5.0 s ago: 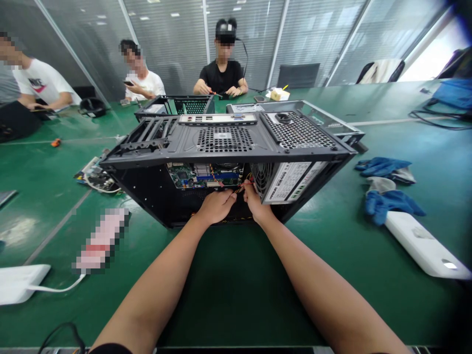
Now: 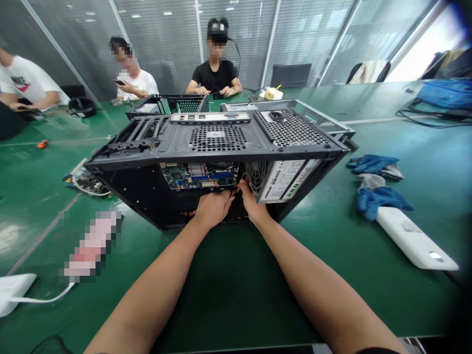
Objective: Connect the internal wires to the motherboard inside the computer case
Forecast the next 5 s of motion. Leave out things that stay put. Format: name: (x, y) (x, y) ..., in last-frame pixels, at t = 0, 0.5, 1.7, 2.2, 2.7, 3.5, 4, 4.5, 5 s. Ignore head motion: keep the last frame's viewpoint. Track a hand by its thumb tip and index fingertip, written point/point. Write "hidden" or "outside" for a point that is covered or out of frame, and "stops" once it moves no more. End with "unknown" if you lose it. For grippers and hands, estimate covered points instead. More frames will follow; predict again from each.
left hand: (231, 198)/(226, 200) (230, 197)/(227, 199) (232, 198)/(226, 198) (232, 198)/(227, 198) (233, 199)/(227, 199) (233, 200)/(228, 199) (233, 199)/(228, 200) (234, 198)/(229, 207) (238, 197)/(233, 207)

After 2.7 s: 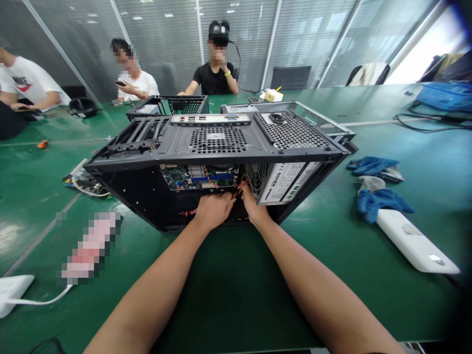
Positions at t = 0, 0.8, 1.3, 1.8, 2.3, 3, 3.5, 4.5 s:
left hand: (233, 201)/(227, 200) (233, 201)/(228, 201) (233, 201)/(228, 201) (234, 199)/(229, 208) (238, 199)/(233, 208) (237, 198)/(232, 208) (235, 194)/(231, 204) (232, 192)/(227, 202)
right hand: (243, 183)/(238, 188) (243, 184)/(242, 189) (243, 184)/(243, 185) (241, 183)/(242, 184) (242, 181)/(244, 183) (246, 179)/(248, 186) (247, 180)/(247, 184) (242, 178)/(242, 182)

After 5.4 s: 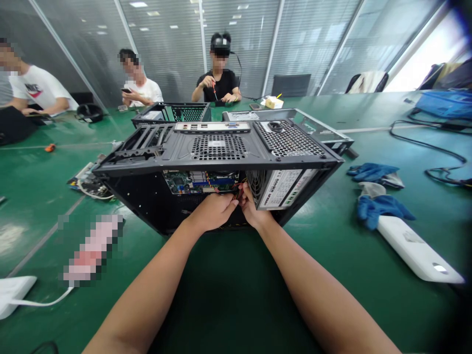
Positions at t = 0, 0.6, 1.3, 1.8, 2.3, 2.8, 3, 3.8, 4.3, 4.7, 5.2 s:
left hand: (236, 202)/(232, 209) (233, 204)/(229, 206) (234, 205)/(231, 211) (233, 205)/(228, 208) (232, 205)/(228, 207) (231, 204)/(226, 205) (230, 202)/(227, 208) (229, 203)/(224, 203) stops

